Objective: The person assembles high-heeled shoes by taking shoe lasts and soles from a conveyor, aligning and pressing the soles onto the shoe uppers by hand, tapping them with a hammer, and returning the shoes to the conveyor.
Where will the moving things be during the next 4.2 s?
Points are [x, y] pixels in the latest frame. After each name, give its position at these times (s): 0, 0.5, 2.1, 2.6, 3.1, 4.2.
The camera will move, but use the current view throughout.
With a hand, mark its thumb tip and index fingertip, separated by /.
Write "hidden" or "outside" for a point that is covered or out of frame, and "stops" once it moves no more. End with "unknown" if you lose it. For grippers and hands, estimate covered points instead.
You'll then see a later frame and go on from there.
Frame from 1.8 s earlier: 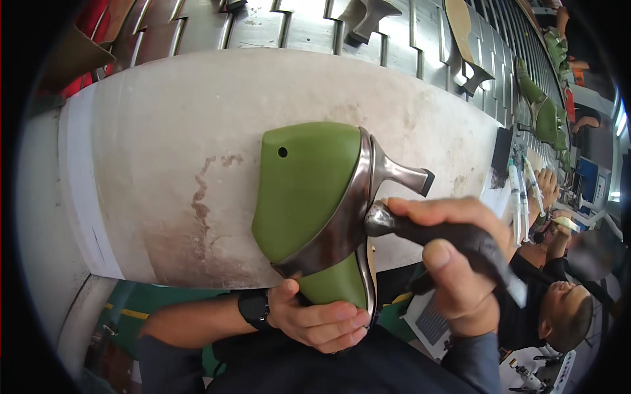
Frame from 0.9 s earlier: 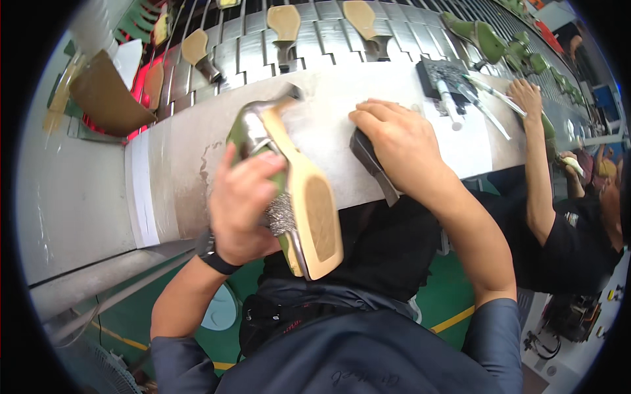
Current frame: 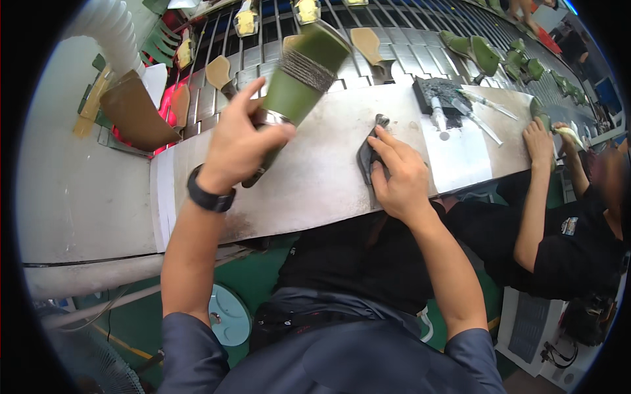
green-lasted shoe with metallic and glitter straps: [291, 98] [255, 203] [280, 129] [260, 59] [281, 56] [281, 56]
dark cobbler's hammer: [369, 158] [415, 141] stops
tan sole with metallic high heel: [371, 51] [371, 51] [371, 51] [371, 51] [331, 41] [369, 89]
left hand: [285, 121]/[268, 82] [223, 208]/[266, 180] unknown
right hand: [381, 161]/[374, 139] [417, 179]/[411, 184] [308, 142]/[307, 119] [276, 73]/[291, 58] [347, 53]/[348, 53] [340, 125]/[334, 116]

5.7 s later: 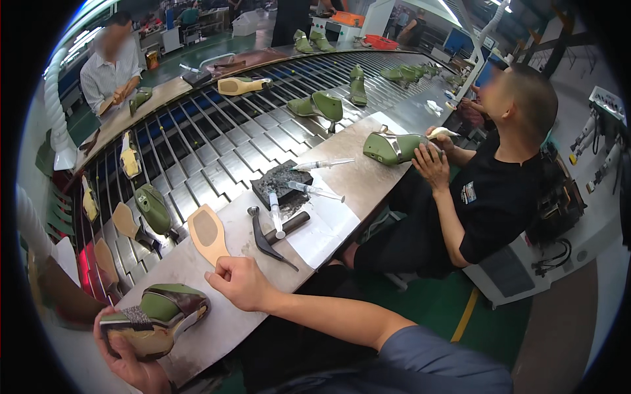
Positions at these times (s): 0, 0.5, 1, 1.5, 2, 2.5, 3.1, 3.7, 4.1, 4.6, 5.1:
tan sole with metallic high heel: [210, 241] [241, 276] [271, 327] [183, 364] [184, 369] [190, 377] [184, 356] [181, 314] [172, 314] [157, 382] outside
green-lasted shoe with metallic and glitter straps: [158, 317] [143, 301] [174, 316] [152, 334] [165, 337] [171, 349] [178, 361] [180, 325] [172, 327] [137, 356] [148, 374]
left hand: [110, 334]/[102, 307] [96, 291]/[91, 254] [133, 299]/[130, 254] [152, 381]/[156, 294] outside/[162, 308] [158, 367]/[162, 317] [123, 331]/[155, 281] [123, 276]/[144, 231] [141, 311]/[132, 235] [115, 377]/[129, 345] [127, 382]/[120, 368]
right hand: [206, 272]/[222, 280] [279, 306]/[275, 292] [268, 339]/[256, 340] [217, 374]/[215, 368] [217, 379]/[211, 375] [219, 383]/[217, 384] [209, 359]/[209, 345] [190, 300]/[190, 312] [186, 304]/[189, 310] [197, 378]/[214, 380] outside

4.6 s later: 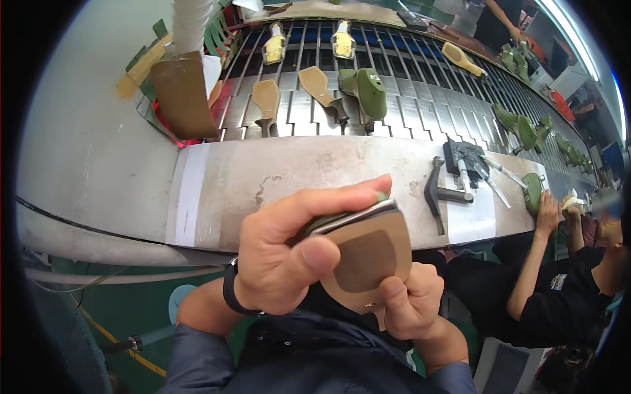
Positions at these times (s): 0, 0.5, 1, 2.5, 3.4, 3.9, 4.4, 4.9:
tan sole with metallic high heel: [367, 264] [314, 286] [270, 256] [352, 178] [333, 175] [383, 220] [322, 239] [333, 240]
green-lasted shoe with metallic and glitter straps: [345, 219] [326, 245] [300, 229] [347, 149] [330, 147] [364, 244] [309, 242] [317, 222]
left hand: [332, 234]/[366, 202] [309, 244]/[297, 217] [261, 196]/[261, 186] [347, 87]/[366, 76] [328, 88]/[357, 79] [276, 164]/[321, 173] [300, 149]/[326, 173] [303, 142]/[348, 174]
right hand: [383, 278]/[374, 285] [320, 295]/[339, 303] [295, 271]/[311, 279] [358, 190]/[346, 211] [340, 208]/[342, 221] [439, 192]/[427, 178] [341, 260]/[355, 223] [348, 232]/[347, 209]

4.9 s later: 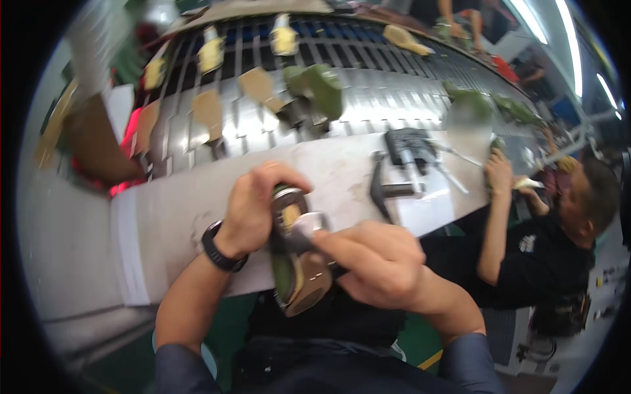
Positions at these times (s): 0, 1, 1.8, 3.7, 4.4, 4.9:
tan sole with metallic high heel: [312, 266] [285, 269] [315, 252] [321, 258] [311, 259] [291, 268]
green-lasted shoe with metallic and glitter straps: [290, 251] [265, 262] [285, 255] [293, 259] [282, 261] [278, 244]
left hand: [254, 169]/[306, 188] [246, 191]/[299, 197] [294, 142]/[309, 166] [314, 156]/[319, 168] [295, 157]/[303, 169] [273, 293]/[258, 250]
right hand: [324, 253]/[319, 232] [303, 242]/[288, 216] [301, 194]/[329, 190] [297, 219]/[302, 212] [295, 238]/[295, 214] [307, 257]/[298, 204]

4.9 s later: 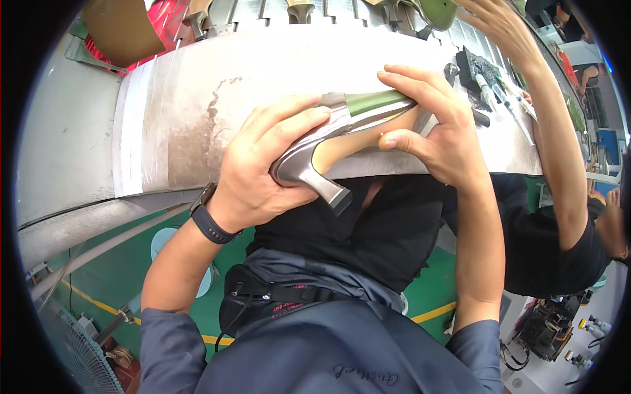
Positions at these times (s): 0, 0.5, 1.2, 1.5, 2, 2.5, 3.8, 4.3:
dark cobbler's hammer: [463, 98] [463, 98] [463, 98] [463, 98] [463, 98] [463, 98] [439, 163] [488, 133]
tan sole with metallic high heel: [357, 146] [348, 155] [338, 162] [342, 161] [337, 174] [331, 192] [393, 128] [406, 118]
green-lasted shoe with metallic and glitter straps: [350, 113] [347, 117] [333, 119] [335, 115] [341, 119] [340, 121] [379, 114] [379, 126]
left hand: [321, 176]/[326, 111] [332, 183]/[330, 123] [336, 185]/[332, 124] [338, 186]/[334, 127] [338, 186]/[337, 130] [338, 188]/[336, 135] [398, 141]/[395, 63] [372, 155]/[405, 76]
right hand: [379, 139]/[385, 76] [386, 130]/[381, 93] [357, 153]/[354, 100] [362, 154]/[358, 103] [375, 146]/[355, 94] [362, 145]/[339, 89] [440, 148]/[442, 120] [495, 138]/[458, 119]

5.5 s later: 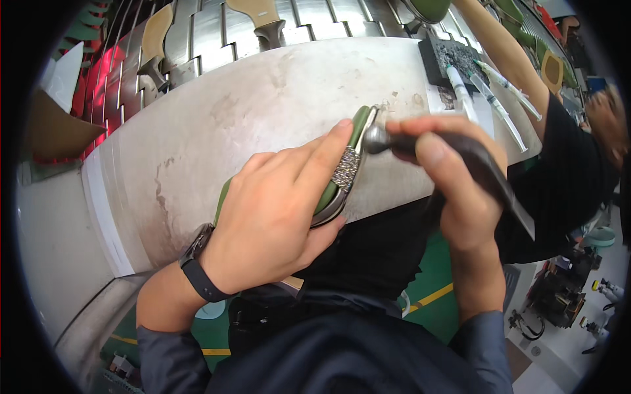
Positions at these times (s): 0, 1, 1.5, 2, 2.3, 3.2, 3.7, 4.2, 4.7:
dark cobbler's hammer: [456, 163] [339, 299] [323, 313] [492, 387] hidden [384, 350] [373, 303] [369, 289] [360, 343]
tan sole with metallic high heel: [350, 192] [304, 235] [286, 272] [306, 350] [397, 283] [306, 254] [302, 232] [302, 215] [309, 209]
green-lasted shoe with metallic and glitter straps: [323, 192] [302, 199] [302, 198] [228, 349] [328, 281] [261, 248] [255, 228] [257, 218] [266, 215]
left hand: [325, 215]/[351, 120] [308, 202]/[311, 147] [318, 205]/[314, 143] unknown
right hand: [417, 133]/[415, 110] [317, 277]/[330, 249] [294, 288]/[296, 264] [448, 312]/[470, 252] outside [370, 329]/[362, 299] [370, 296]/[353, 266] [349, 293]/[331, 260] [335, 350]/[332, 323]

